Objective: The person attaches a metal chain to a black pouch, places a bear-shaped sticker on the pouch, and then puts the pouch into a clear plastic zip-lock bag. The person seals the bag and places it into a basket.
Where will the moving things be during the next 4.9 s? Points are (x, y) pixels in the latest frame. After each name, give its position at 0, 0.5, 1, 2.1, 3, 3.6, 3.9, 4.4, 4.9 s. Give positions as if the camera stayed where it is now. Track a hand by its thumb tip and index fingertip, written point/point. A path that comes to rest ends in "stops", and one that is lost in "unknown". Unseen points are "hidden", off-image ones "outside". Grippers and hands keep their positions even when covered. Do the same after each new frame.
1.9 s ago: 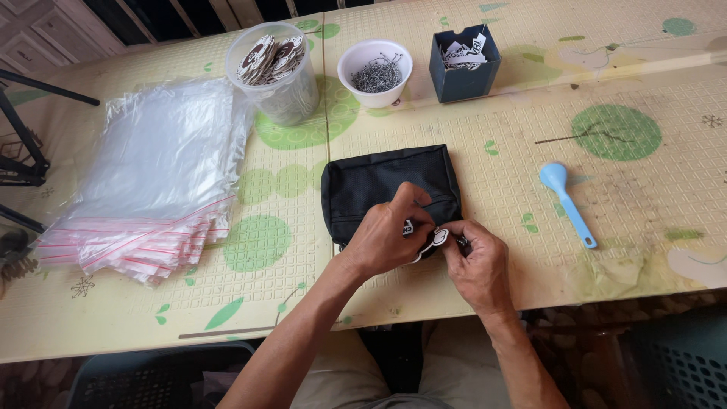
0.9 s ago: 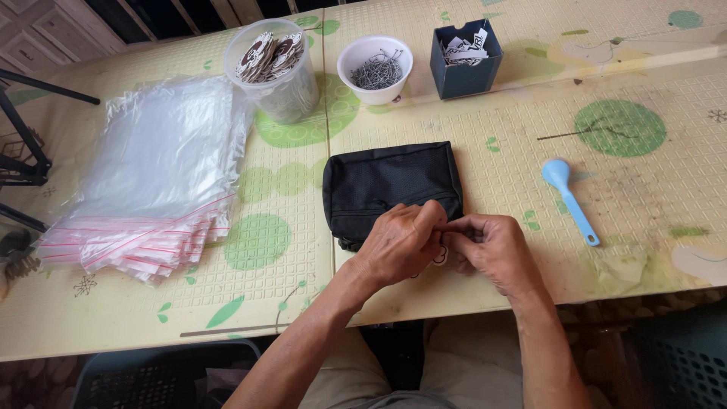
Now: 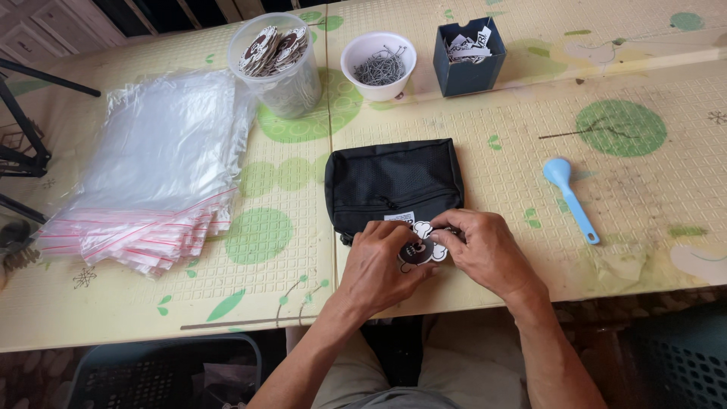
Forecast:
brown and white bear-shaped tag: (417, 248) (419, 245) (418, 218) (424, 218) stops
small metal ball chain: (439, 231) (438, 228) (438, 225) (454, 230) (440, 226) (443, 232) (440, 230) (438, 231) (445, 232)
left hand: (436, 267)/(416, 243) (433, 267)/(412, 233) (411, 239)/(427, 218) (436, 227)/(433, 225) stops
right hand: (437, 229)/(428, 230) (443, 227)/(438, 231) (445, 225)/(442, 229) (463, 230)/(456, 223) (445, 227)/(446, 225) (452, 229)/(453, 223) (449, 238)/(440, 232) (444, 233)/(444, 233) (457, 226)/(456, 228)

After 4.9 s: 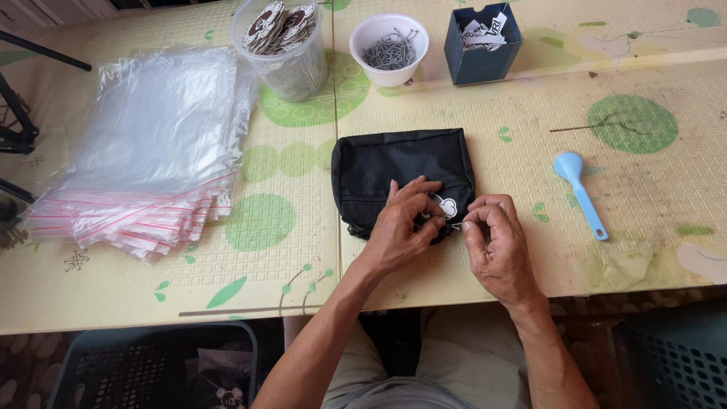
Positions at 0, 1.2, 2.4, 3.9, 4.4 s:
right hand: (469, 220)/(468, 222) (472, 224)/(473, 226) (455, 223)/(461, 215) (466, 224)/(464, 225) (461, 221)/(459, 222)

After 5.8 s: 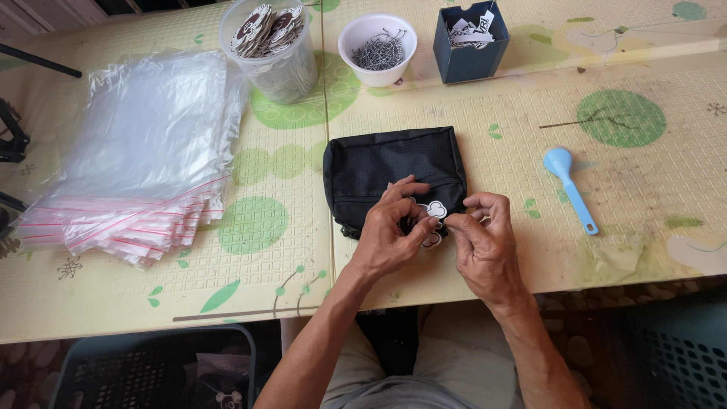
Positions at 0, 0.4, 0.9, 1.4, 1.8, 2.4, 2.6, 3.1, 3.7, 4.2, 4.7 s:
brown and white bear-shaped tag: (425, 220) (426, 221) (427, 222) (430, 222) (433, 223) (427, 231) (428, 235) (421, 218) (422, 209) stops
small metal ball chain: (442, 222) (442, 223) (448, 224) (454, 224) (458, 221) (440, 215) (440, 215) (439, 210) (436, 227) (433, 245) (434, 249)
left hand: (434, 221)/(429, 223) (436, 224)/(435, 224) (433, 222)/(435, 222) (431, 216)/(432, 218) (436, 220)/(435, 218) (435, 211)/(433, 211) (436, 213)/(435, 213) (438, 238)/(436, 217) (433, 233)/(433, 231) stops
right hand: (453, 219)/(448, 226) (450, 220)/(447, 224) (456, 223)/(455, 217) (467, 224)/(466, 224) (480, 220)/(478, 222) (443, 220)/(434, 214) (440, 219)/(432, 219) (445, 215)/(437, 216) (443, 226)/(437, 224) (442, 247)/(441, 244) (447, 237)/(440, 233)

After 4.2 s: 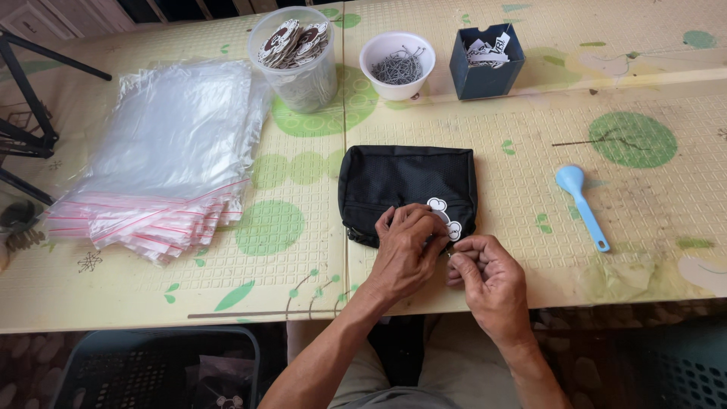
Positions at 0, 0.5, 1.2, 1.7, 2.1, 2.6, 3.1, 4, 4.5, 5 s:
small metal ball chain: (448, 253) (449, 257) (446, 248) stops
left hand: (444, 238)/(445, 237) (446, 241)/(443, 240) (445, 243)/(443, 243) (444, 240)/(444, 240) (443, 241)/(442, 244) (442, 242)/(442, 243) (436, 241)/(439, 239) (438, 245)/(439, 242) (442, 259)/(439, 237) (440, 250)/(431, 235)
right hand: (457, 256)/(455, 252) (462, 245)/(456, 241) (452, 240)/(444, 246) (455, 238)/(449, 238) (458, 240)/(450, 239) (455, 241)/(453, 240) (458, 242)/(454, 242) stops

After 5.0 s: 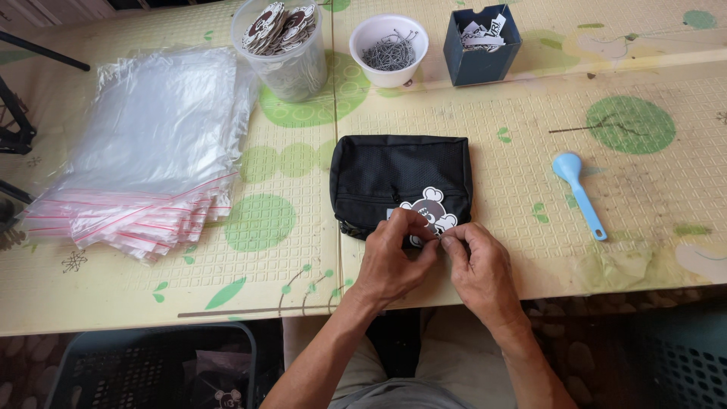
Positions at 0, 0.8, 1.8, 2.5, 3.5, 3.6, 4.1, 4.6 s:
black zippered pouch: (401, 189) (401, 189) (401, 189) (398, 204) stops
brown and white bear-shaped tag: (427, 215) (432, 216) (432, 216) (422, 219) (422, 228) stops
white NAWRI label sticker: hidden hidden hidden hidden hidden hidden (477, 25) (458, 72)
left hand: (434, 243)/(424, 228) (410, 230)/(426, 209) (359, 195)/(341, 179) (348, 220)/(341, 212) (326, 195)/(321, 187) stops
right hand: (449, 234)/(445, 239) (454, 247)/(454, 247) (447, 246)/(463, 209) (429, 244)/(444, 215) (489, 30)/(486, 23) (490, 37)/(482, 27) (486, 28)/(485, 27) (464, 89)/(459, 82)

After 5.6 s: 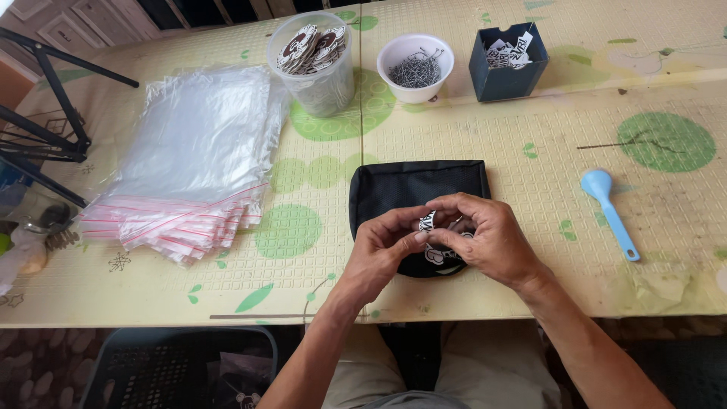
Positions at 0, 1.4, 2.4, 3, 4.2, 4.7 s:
white NAWRI label sticker: (427, 222) (402, 200) (395, 204) (395, 207) (407, 205) (407, 205)
left hand: (431, 234)/(431, 209) (369, 218)/(363, 208) (363, 218)/(368, 204) (364, 218)/(367, 203) (187, 191)/(203, 173) (182, 178)/(176, 191)
right hand: (426, 235)/(427, 205) (416, 189)/(409, 187) (401, 213)/(399, 209) (398, 214)/(394, 206) (501, 203)/(509, 194) (498, 207)/(504, 198)

